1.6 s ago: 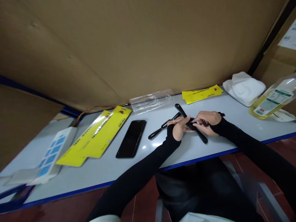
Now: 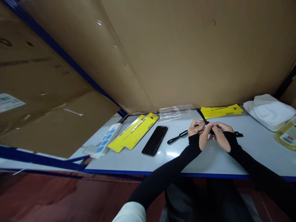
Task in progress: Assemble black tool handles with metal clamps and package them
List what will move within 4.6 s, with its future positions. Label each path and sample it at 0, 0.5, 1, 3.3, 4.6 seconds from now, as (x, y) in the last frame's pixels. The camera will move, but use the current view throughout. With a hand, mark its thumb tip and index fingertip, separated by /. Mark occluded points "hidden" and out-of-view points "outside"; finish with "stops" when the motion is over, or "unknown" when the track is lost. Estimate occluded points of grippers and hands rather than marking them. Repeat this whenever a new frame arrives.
black two-handled tool body: (208, 125) (211, 128) (208, 119) (205, 141) (197, 146)
clear plastic blister tray: (176, 112) (175, 112) (196, 128) (206, 143) (196, 152)
yellow backing card: (222, 111) (222, 111) (222, 111) (240, 98) (213, 122)
left hand: (213, 120)/(210, 128) (177, 112)/(174, 112) (200, 118)/(194, 116) (211, 144)/(213, 138) (198, 132)/(204, 133)
right hand: (209, 123)/(209, 128) (207, 122)/(213, 127) (208, 127)/(208, 122) (253, 88)/(252, 85) (224, 105)/(222, 109)

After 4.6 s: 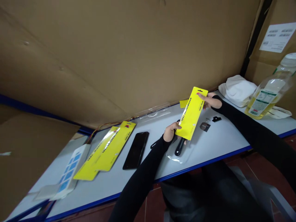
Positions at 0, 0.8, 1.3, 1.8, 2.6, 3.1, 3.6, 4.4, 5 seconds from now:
black two-handled tool body: (163, 136) (163, 136) (163, 136) (163, 136) (163, 136) (166, 134) (165, 125) (183, 123) (183, 123)
clear plastic blister tray: (181, 148) (165, 112) (162, 112) hidden hidden hidden hidden hidden hidden
yellow backing card: (192, 113) (194, 100) (191, 103) (171, 106) (117, 148) (117, 152) stops
square gray metal blade: (205, 126) (205, 126) (205, 126) (205, 126) (205, 126) (204, 126) (202, 124) (183, 119) (182, 122)
left hand: (180, 127)/(187, 126) (172, 112)/(171, 109) (172, 112)/(173, 110) (151, 108)/(153, 109) (104, 159)/(88, 168) (170, 128)/(166, 127) (170, 116)/(169, 119) (184, 119)/(181, 119) (186, 119)/(179, 124)
right hand: (199, 93)/(198, 98) (208, 96)/(209, 94) unknown

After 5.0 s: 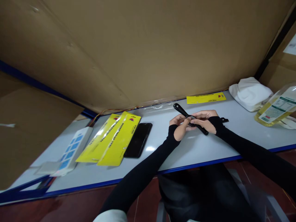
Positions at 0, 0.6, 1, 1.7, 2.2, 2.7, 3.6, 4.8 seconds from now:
black two-handled tool body: (191, 120) (188, 119) (189, 119) (193, 123) (196, 124) (198, 124) (199, 122) (196, 124)
square gray metal blade: (191, 118) (190, 117) (190, 119) (192, 122) (194, 126) (193, 127) (196, 122) (193, 122)
small black clamp plate: (224, 120) (224, 120) (224, 120) (224, 119) (196, 123) (194, 124) hidden (215, 137)
left hand: (194, 117)/(185, 121) (192, 115)/(185, 121) (191, 114)/(184, 119) (193, 118)/(185, 121) (193, 119)/(186, 123) (194, 119)/(192, 123) (195, 126)/(194, 121) (193, 123)/(190, 122)
right hand: (189, 122)/(190, 117) (191, 122)/(188, 113) (200, 112)/(199, 110) (222, 123)/(219, 118) (193, 122)/(198, 118) (194, 122)/(195, 123) (195, 122)/(192, 120) (215, 138)/(215, 136)

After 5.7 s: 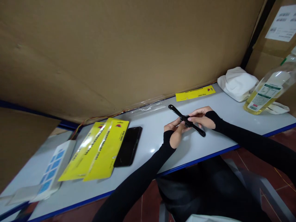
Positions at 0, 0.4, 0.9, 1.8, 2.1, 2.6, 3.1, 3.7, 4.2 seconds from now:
left hand: (188, 120)/(187, 118) (187, 120)/(186, 116) (186, 118)/(184, 116) (185, 118)/(184, 116) (186, 119)/(184, 116) (186, 118)/(183, 117) stops
right hand: (187, 120)/(188, 117) (187, 120)/(187, 116) (186, 121)/(185, 116) (186, 120)/(186, 116) (186, 121)/(187, 116) (186, 122)/(186, 118) (186, 122)/(186, 118) (205, 107)/(203, 104) (201, 112)/(201, 112)

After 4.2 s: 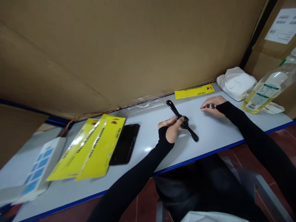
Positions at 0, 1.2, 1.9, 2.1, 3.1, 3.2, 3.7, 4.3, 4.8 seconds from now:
small silver screw: (202, 109) (185, 120) stops
right hand: (200, 110)/(200, 111) (186, 121)/(190, 124) (183, 125)/(186, 118) (184, 128)/(194, 126) (188, 127)/(199, 130) (188, 127)/(191, 126) (186, 127)/(185, 120) (186, 128)/(190, 121) (186, 128)/(196, 127)

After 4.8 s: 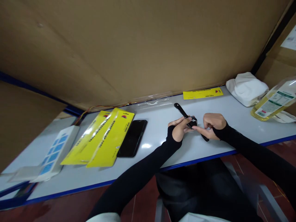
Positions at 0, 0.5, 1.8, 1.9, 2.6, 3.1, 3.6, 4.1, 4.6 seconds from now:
right hand: (193, 129)/(203, 129) (194, 130)/(192, 119) (193, 129)/(200, 128) (196, 127)/(195, 120) (194, 128)/(199, 124) (194, 128)/(203, 128) (195, 128)/(199, 128) (196, 128)/(199, 125) (195, 126)/(193, 120)

